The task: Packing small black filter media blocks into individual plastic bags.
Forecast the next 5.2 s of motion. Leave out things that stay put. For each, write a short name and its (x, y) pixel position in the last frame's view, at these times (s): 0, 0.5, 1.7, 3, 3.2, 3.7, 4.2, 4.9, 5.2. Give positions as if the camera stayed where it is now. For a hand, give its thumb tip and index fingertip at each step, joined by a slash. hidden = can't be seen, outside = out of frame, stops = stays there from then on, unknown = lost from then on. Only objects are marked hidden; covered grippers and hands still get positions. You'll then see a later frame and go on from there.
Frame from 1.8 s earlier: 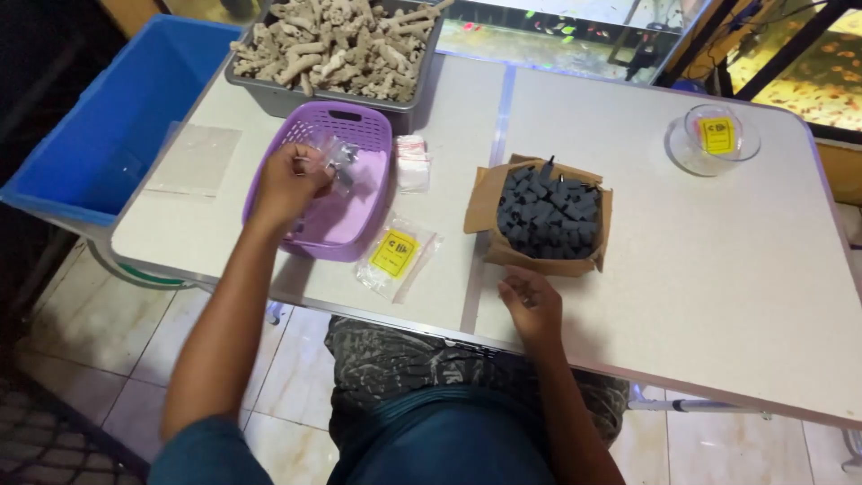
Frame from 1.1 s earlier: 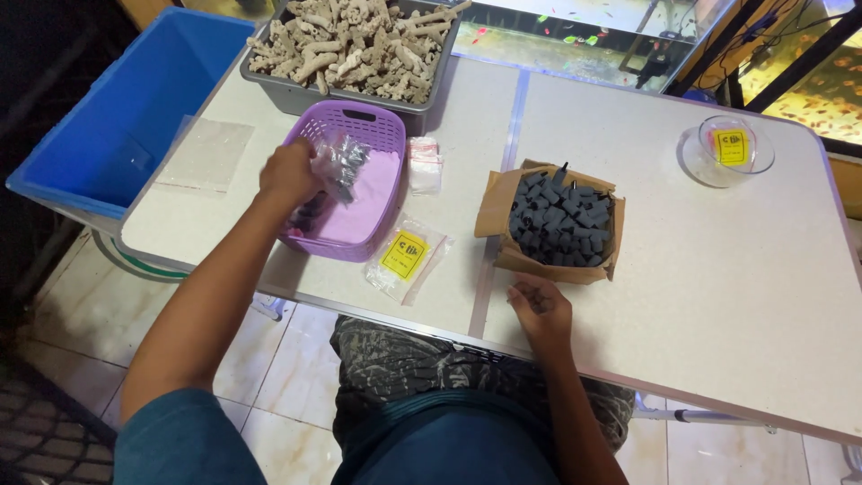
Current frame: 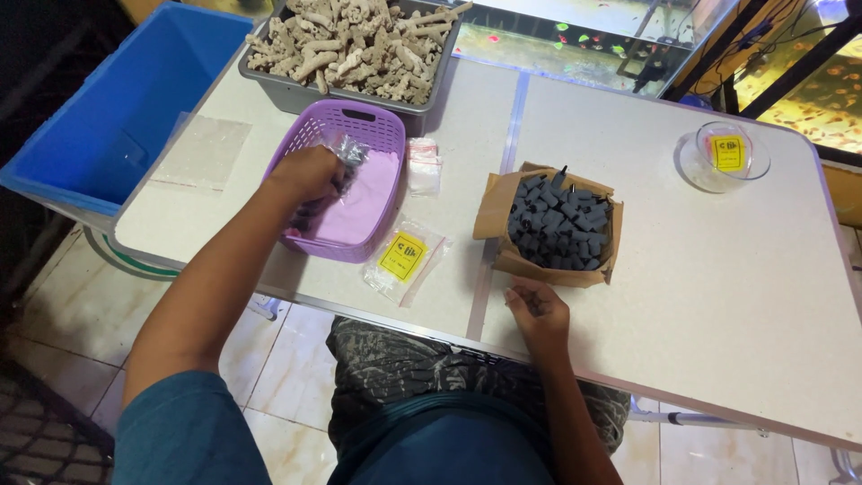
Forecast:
small clear zip bag: hidden hidden (424, 165) (501, 282) stops
left hand: (331, 199)/(333, 188) (336, 186)/(337, 172) (431, 201)/(433, 176) (496, 271)/(507, 266) (495, 274)/(492, 250) (513, 297)/(506, 294) (508, 296)/(505, 296) stops
right hand: (508, 295)/(514, 281) (508, 296)/(514, 283) (514, 290)/(517, 282) (522, 281)/(519, 285) (520, 285)/(521, 286) (506, 291)/(513, 291) (501, 301)/(506, 295) stops

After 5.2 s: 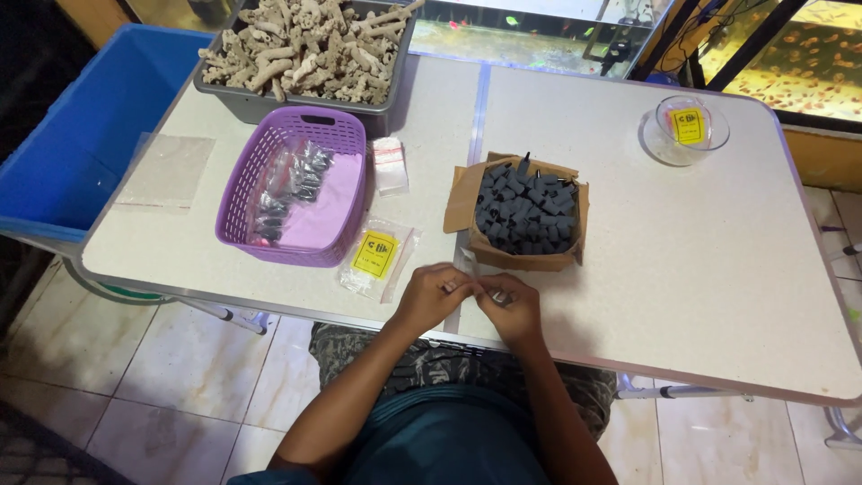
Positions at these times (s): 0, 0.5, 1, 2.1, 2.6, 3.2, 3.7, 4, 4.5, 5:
left hand: (477, 283)/(475, 281) (474, 282)/(472, 282) (471, 289)/(464, 293) (474, 287)/(465, 289) (475, 288)/(482, 279) (468, 277)/(474, 272) (462, 266)/(466, 270) (463, 266)/(465, 273) (467, 276)/(459, 261) (465, 279)/(463, 253)
right hand: (473, 289)/(475, 280) (479, 282)/(477, 275) (479, 286)/(478, 281) (490, 286)/(492, 278) (494, 286)/(499, 276) (479, 290)/(477, 279) (484, 289)/(476, 282) (476, 295)/(472, 285) (472, 301)/(475, 291) (475, 301)/(476, 284)

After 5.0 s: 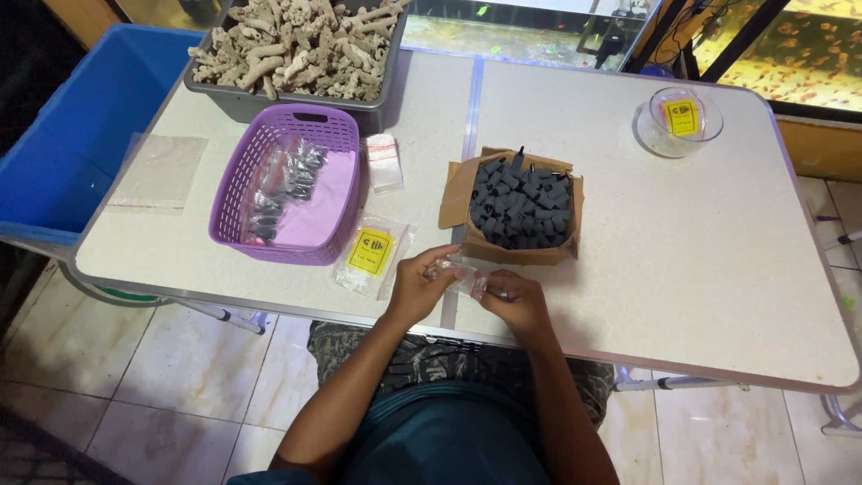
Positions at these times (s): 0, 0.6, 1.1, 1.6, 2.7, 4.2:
left hand: (461, 274)/(459, 248) (485, 317)/(488, 268) (481, 310)/(483, 271) (481, 308)/(483, 268) (478, 292)/(473, 263) (482, 291)/(473, 258)
right hand: (471, 295)/(472, 278) (473, 296)/(476, 277) (478, 298)/(474, 284) (481, 294)/(476, 282) (485, 277)/(484, 272) (496, 211)/(498, 213)

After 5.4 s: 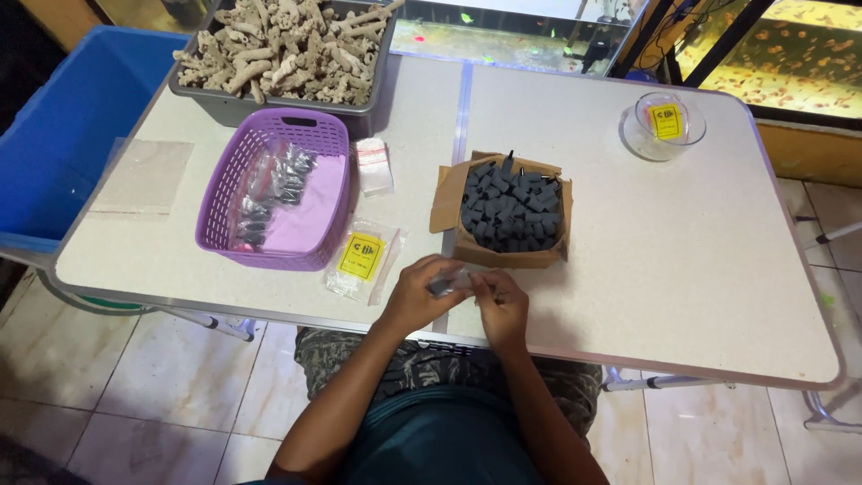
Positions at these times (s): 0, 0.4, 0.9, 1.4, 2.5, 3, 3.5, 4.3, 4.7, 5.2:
small black filter block: (443, 284) (448, 278) (455, 282) (462, 286) (462, 283) (465, 287) stops
right hand: (476, 271)/(474, 275) (473, 289)/(473, 264) (457, 288)/(453, 284) (461, 292)/(464, 287) (467, 283)/(469, 273) (468, 282)/(470, 273) (466, 283)/(470, 276) (467, 282)/(469, 280) (468, 282)/(469, 282) (463, 283)/(462, 285)

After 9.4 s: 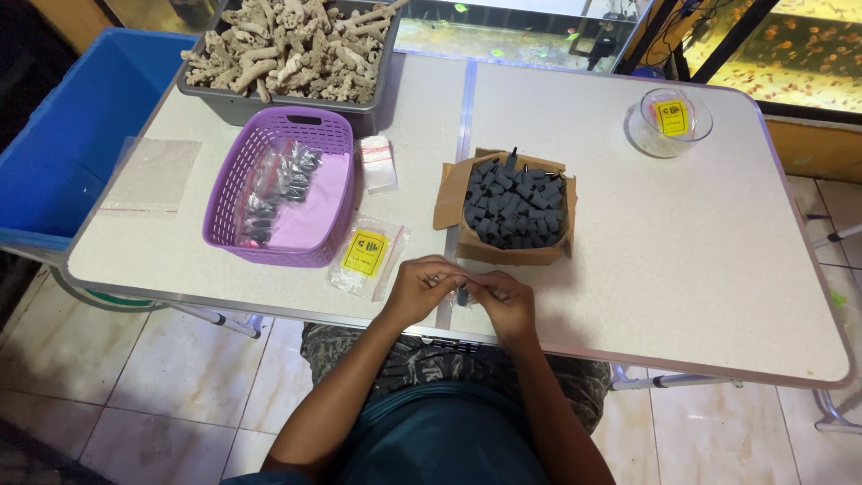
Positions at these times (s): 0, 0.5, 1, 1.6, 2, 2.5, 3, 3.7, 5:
small clear zip bag: (463, 290) (463, 289) (466, 293) (465, 294) (464, 294) (463, 291) (455, 277) (457, 278) (267, 173)
small black filter block: (462, 296) (462, 296) (461, 298) (463, 300) (461, 299) (463, 298) (460, 288) (467, 281) (279, 185)
left hand: (463, 277)/(467, 271) (464, 279)/(468, 272) (464, 281)/(468, 274) (465, 278)/(468, 275) (464, 279)/(468, 275) (463, 276)/(468, 271) (467, 280)/(468, 263) (456, 275)/(459, 261) (267, 188)/(267, 170)

